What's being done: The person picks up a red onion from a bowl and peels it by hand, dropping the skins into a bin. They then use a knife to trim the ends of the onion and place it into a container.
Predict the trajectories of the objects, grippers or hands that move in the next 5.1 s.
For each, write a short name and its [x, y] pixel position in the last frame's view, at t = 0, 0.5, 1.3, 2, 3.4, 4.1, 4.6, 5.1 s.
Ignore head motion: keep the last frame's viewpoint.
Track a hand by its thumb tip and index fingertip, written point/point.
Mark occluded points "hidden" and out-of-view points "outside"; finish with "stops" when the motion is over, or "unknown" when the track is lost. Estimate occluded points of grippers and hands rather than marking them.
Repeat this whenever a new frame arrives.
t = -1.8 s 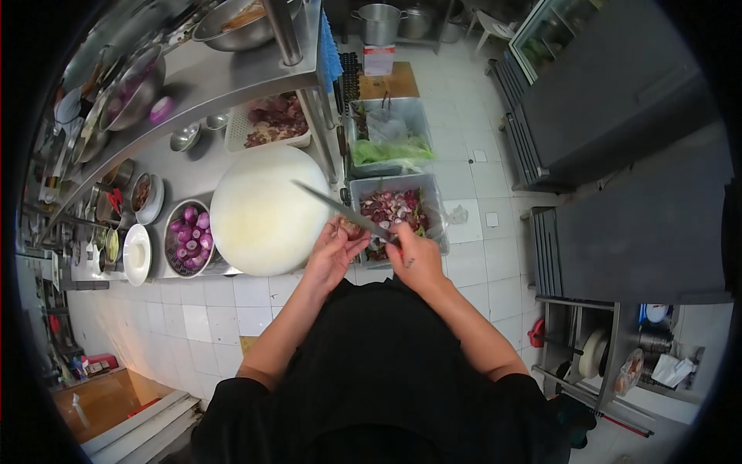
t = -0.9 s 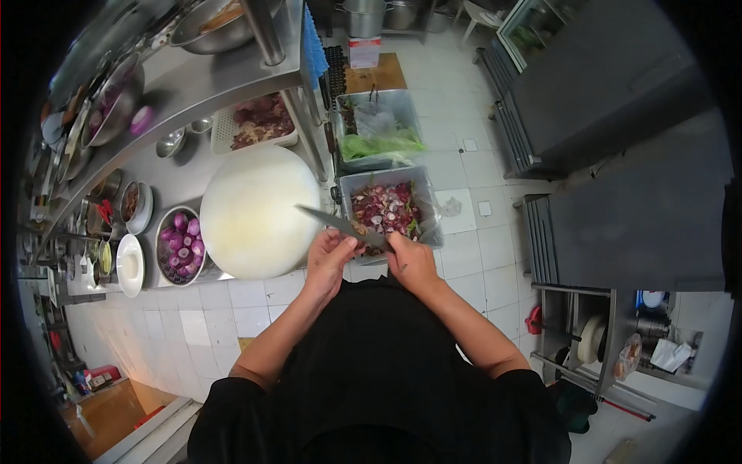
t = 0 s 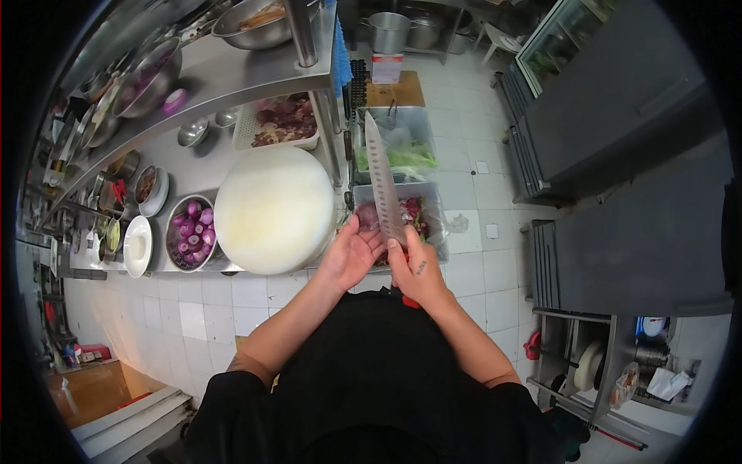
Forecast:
red-handled chef's knife: [386, 197] [384, 199] [357, 204] [352, 203] [368, 213] [371, 230] [333, 222] [330, 233]
red onion: [368, 217] [368, 233] [356, 239] [351, 219] [349, 215] [351, 223] [347, 217] [345, 228]
left hand: [349, 214]/[377, 210] [356, 235]/[377, 221] [351, 258]/[354, 225] [357, 225]/[356, 195] [354, 221]/[351, 196] [352, 233]/[342, 206] [344, 230]/[344, 204] [338, 239]/[344, 218]
right hand: [390, 244]/[397, 245] [388, 249]/[397, 248] [381, 252]/[391, 246] [384, 249]/[385, 212] [376, 237]/[384, 206] [373, 239]/[370, 216] [358, 256]/[368, 213] [355, 267]/[358, 225]

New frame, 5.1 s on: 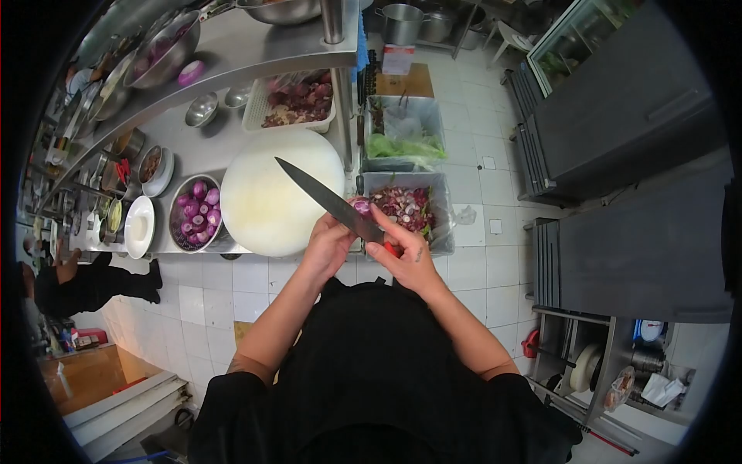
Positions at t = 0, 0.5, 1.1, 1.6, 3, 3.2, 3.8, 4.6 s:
red-handled chef's knife: [345, 212] [392, 204] [343, 196] [335, 210] [336, 222] [367, 205] [341, 205] [365, 187]
left hand: [352, 220]/[358, 199] [335, 204]/[353, 200] [340, 202]/[361, 201] [334, 199]/[356, 203] [339, 204]/[360, 213] [338, 207]/[360, 213] [333, 207]/[352, 191] [331, 203]/[350, 199]
right hand: [369, 249]/[374, 206] [388, 224]/[394, 195] [370, 235]/[374, 198] [372, 246]/[375, 196] [376, 254]/[374, 208] [384, 233]/[385, 201] [372, 247]/[370, 205] [379, 225]/[384, 193]

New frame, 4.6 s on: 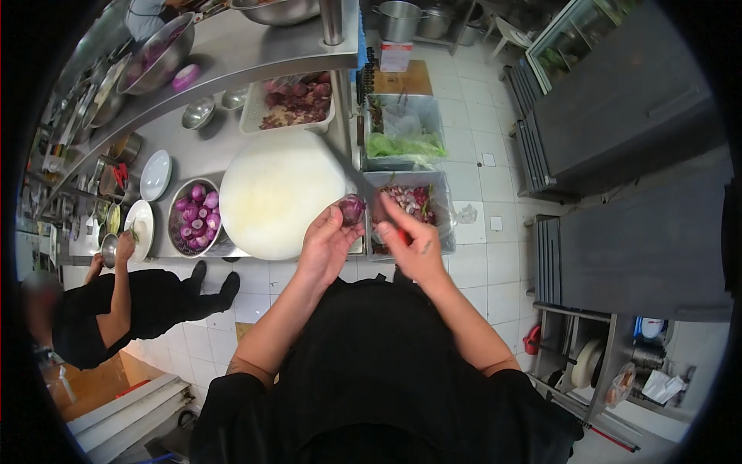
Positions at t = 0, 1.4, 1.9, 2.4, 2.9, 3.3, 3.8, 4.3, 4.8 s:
red-handled chef's knife: [366, 191] [348, 200] [387, 204] [351, 202] [373, 203] [391, 178] [407, 181] [395, 191] [364, 187]
red onion: [350, 210] [366, 204] [363, 211] [363, 206] [358, 205] [365, 201] [372, 199] [369, 202] [364, 200]
left hand: [333, 208]/[351, 203] [356, 206]/[365, 197] [356, 210]/[364, 197] [360, 216]/[359, 191] [359, 214]/[357, 188] [364, 194]/[370, 180] [376, 197]/[375, 182] [374, 207]/[369, 186] [366, 205]/[362, 184]
right hand: [381, 230]/[386, 197] [374, 237]/[381, 195] [390, 215]/[388, 194] [376, 238]/[379, 199] [384, 221]/[383, 197] [404, 209]/[399, 191] [414, 203]/[413, 189] [398, 214]/[397, 193] [390, 224]/[387, 193]

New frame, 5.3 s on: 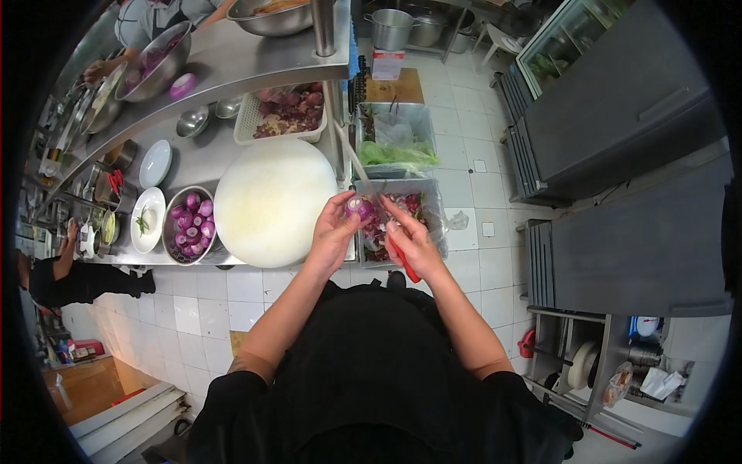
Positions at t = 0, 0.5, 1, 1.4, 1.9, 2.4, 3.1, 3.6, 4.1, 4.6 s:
red-handled chef's knife: [371, 191] [370, 196] [393, 188] [422, 183] [395, 200] [386, 201] [405, 183] [418, 216] [396, 213] [385, 243]
red onion: [359, 210] [359, 211] [367, 215] [373, 210] [370, 215] [368, 213] [346, 200] [170, 238] hidden hidden
left hand: [357, 213]/[354, 191] [355, 216]/[355, 193] [363, 216]/[368, 199] [366, 210]/[375, 195] [362, 206]/[368, 203] [363, 212]/[367, 202] [328, 190]/[356, 186] [167, 234]/[165, 231] [213, 147]/[212, 138] [277, 115]/[274, 104]
right hand: [389, 225]/[383, 200] [389, 230]/[381, 207] [405, 214]/[397, 202] [429, 209]/[414, 214] [399, 222]/[407, 198] [390, 228]/[391, 204] [416, 208]/[417, 187] [424, 218]/[420, 228] [390, 232]/[390, 230] [378, 268]/[394, 259]

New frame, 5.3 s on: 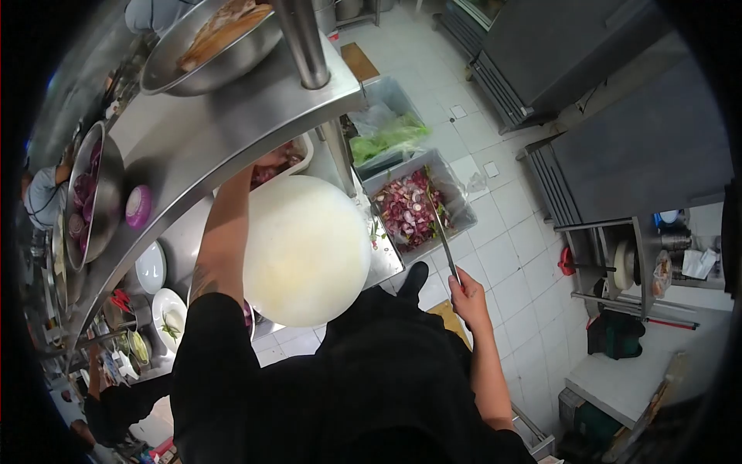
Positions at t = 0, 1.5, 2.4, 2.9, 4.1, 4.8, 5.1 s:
red-handled chef's knife: [448, 253] [443, 191] [418, 225] [442, 229] [418, 256] [473, 217] [488, 194]
red onion: hidden [267, 194] [419, 222] [436, 246] [411, 251] [448, 250] [433, 212]
left hand: [290, 155]/[291, 147] [252, 195]/[264, 182] [419, 225]/[416, 213] [435, 242]/[430, 228] [416, 254]/[412, 243] [458, 256]/[445, 223] [421, 216]/[432, 209]
right hand: [451, 279]/[452, 267] [461, 223]/[463, 212] [458, 239]/[460, 224] [471, 243]/[475, 235] [462, 262]/[468, 252] [498, 235]/[501, 220] [507, 228]/[506, 223]

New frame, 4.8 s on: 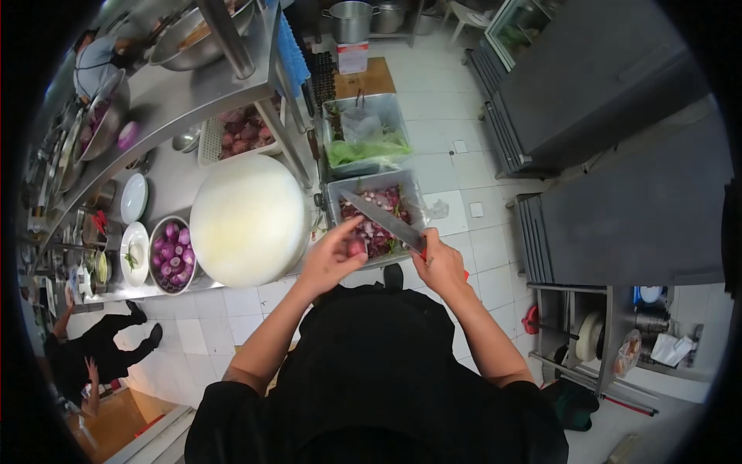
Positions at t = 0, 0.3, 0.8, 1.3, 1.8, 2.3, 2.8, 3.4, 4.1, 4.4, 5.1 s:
red-handled chef's knife: [397, 227] [407, 204] [349, 200] [335, 206] [334, 199] [304, 221] [303, 222] [340, 220] [348, 227] [343, 225] [298, 223]
red onion: [354, 247] [349, 208] [335, 214] [332, 234] [321, 228] [321, 219] [319, 221] [318, 217] [318, 224] [319, 219] [305, 231]
left hand: [362, 256]/[358, 221] [334, 208]/[351, 206] [321, 217]/[335, 209] [331, 251]/[330, 221] [323, 243]/[323, 211] [323, 245]/[315, 203] [323, 245]/[312, 204] [318, 229]/[311, 196] [319, 234]/[309, 205] [310, 226]/[317, 204] [317, 241]/[303, 208]
right hand: [418, 253]/[425, 238] [419, 243]/[422, 239] [366, 246]/[370, 242] [365, 252]/[373, 247] [368, 249]/[362, 222] [341, 265]/[339, 217] [338, 265]/[337, 220] [350, 239]/[353, 206] [350, 233]/[347, 208] [349, 236]/[353, 204] [329, 259]/[329, 220]

